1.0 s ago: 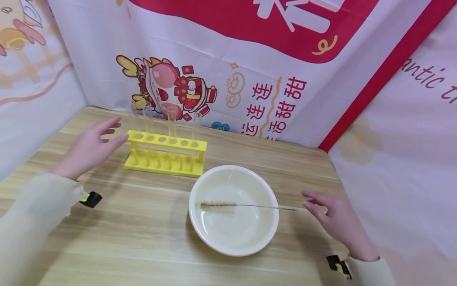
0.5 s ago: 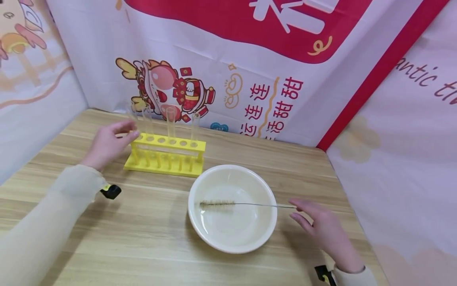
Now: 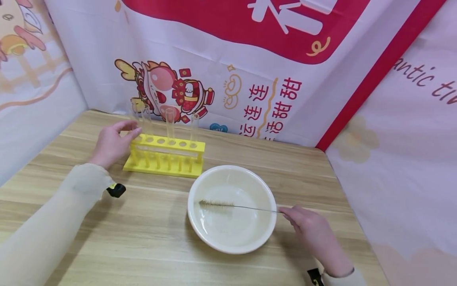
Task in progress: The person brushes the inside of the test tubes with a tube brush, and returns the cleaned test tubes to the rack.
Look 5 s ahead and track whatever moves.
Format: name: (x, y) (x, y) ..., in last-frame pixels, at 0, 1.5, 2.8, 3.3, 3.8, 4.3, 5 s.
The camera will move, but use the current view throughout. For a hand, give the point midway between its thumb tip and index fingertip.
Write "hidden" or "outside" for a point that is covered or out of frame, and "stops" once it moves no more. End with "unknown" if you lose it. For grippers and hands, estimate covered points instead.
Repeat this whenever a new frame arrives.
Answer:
wire tube brush: (245, 207) (256, 197) (247, 203) (239, 201) (232, 201) (229, 202) (209, 198)
clear glass test tube: (135, 131) (165, 171) (178, 181) (181, 180) (182, 180) (187, 182) (203, 192)
left hand: (137, 124) (166, 177) (188, 185) (188, 185) (189, 185) (196, 188) (211, 198)
right hand: (278, 212) (312, 218) (300, 220) (290, 219) (283, 223) (279, 223) (254, 221)

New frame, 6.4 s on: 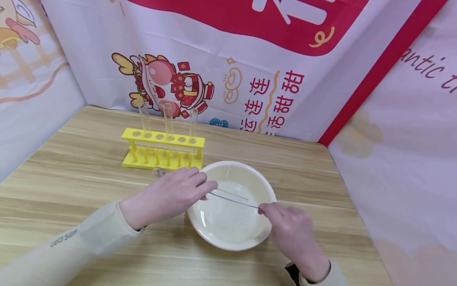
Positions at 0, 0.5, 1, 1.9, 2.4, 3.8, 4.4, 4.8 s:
wire tube brush: (206, 191) (216, 190) (217, 189) (227, 192) (235, 194) (243, 199) (241, 203) (240, 203)
clear glass test tube: (201, 187) (199, 182) (196, 180) (190, 176) (186, 175) (182, 177) stops
left hand: (207, 193) (204, 187) (202, 185) (196, 181) (193, 180) stops
right hand: (266, 209) (271, 209) (270, 209) (280, 212) (288, 215) (294, 220) stops

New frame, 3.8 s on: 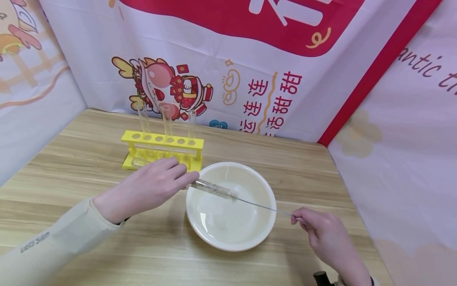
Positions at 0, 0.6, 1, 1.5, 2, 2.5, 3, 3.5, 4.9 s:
wire tube brush: (241, 199) (239, 203) (238, 203) (218, 200) (207, 193) (203, 192) (201, 190) (203, 191) (226, 194)
clear glass test tube: (181, 178) (180, 180) (180, 180) (194, 187) (202, 190) (199, 189) (197, 188) (198, 188) (181, 179)
left hand: (187, 180) (188, 183) (188, 183) (201, 191) (209, 192) (207, 191) (206, 191) (205, 192) (192, 183)
right hand: (292, 220) (293, 221) (293, 220) (275, 220) (264, 218) (263, 212) (259, 205) (262, 206) (280, 214)

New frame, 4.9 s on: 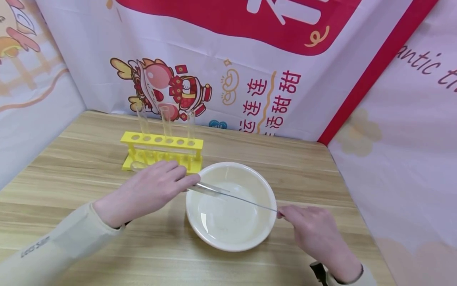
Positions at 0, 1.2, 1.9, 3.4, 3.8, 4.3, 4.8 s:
wire tube brush: (225, 194) (234, 199) (235, 201) (203, 194) (199, 192) stops
clear glass test tube: (180, 180) (178, 180) (177, 182) (195, 189) stops
left hand: (191, 184) (187, 182) (185, 183) (203, 190) stops
right hand: (279, 214) (290, 217) (290, 219) (261, 223) (253, 223) (256, 201) (262, 212)

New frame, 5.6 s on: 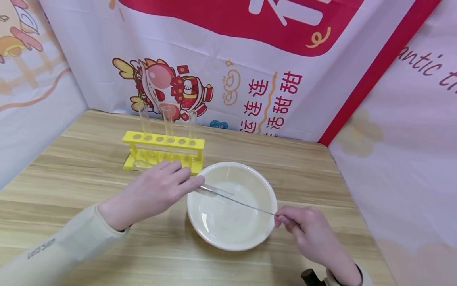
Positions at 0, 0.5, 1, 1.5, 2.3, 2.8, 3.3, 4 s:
wire tube brush: (224, 197) (229, 198) (232, 198) (239, 196) (278, 207) (275, 204) (269, 205) (261, 207)
clear glass test tube: (184, 180) (181, 178) (179, 178) (175, 175) (173, 169) (183, 173) (182, 174) (112, 106)
left hand: (193, 183) (190, 181) (186, 181) (183, 179) (179, 173) (189, 178) (190, 178) (123, 109)
right hand: (274, 221) (278, 221) (281, 220) (283, 217) (320, 223) (318, 224) (312, 225) (303, 225)

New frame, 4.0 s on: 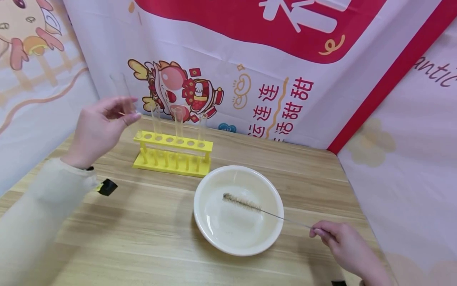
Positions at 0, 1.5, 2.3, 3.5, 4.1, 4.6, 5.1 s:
wire tube brush: (268, 212) (263, 215) (261, 214) (260, 217) (258, 214) (247, 212) (245, 213)
clear glass test tube: (127, 106) (142, 112) (147, 131) stops
clear glass test tube: (158, 133) (158, 133) (158, 133) (158, 133) (158, 133) (158, 130) (153, 110)
left hand: (137, 109) (148, 112) (150, 129) (150, 121) (157, 124) (159, 121) (154, 107)
right hand: (310, 233) (305, 233) (303, 232) (301, 235) (298, 232) (283, 223) (284, 220)

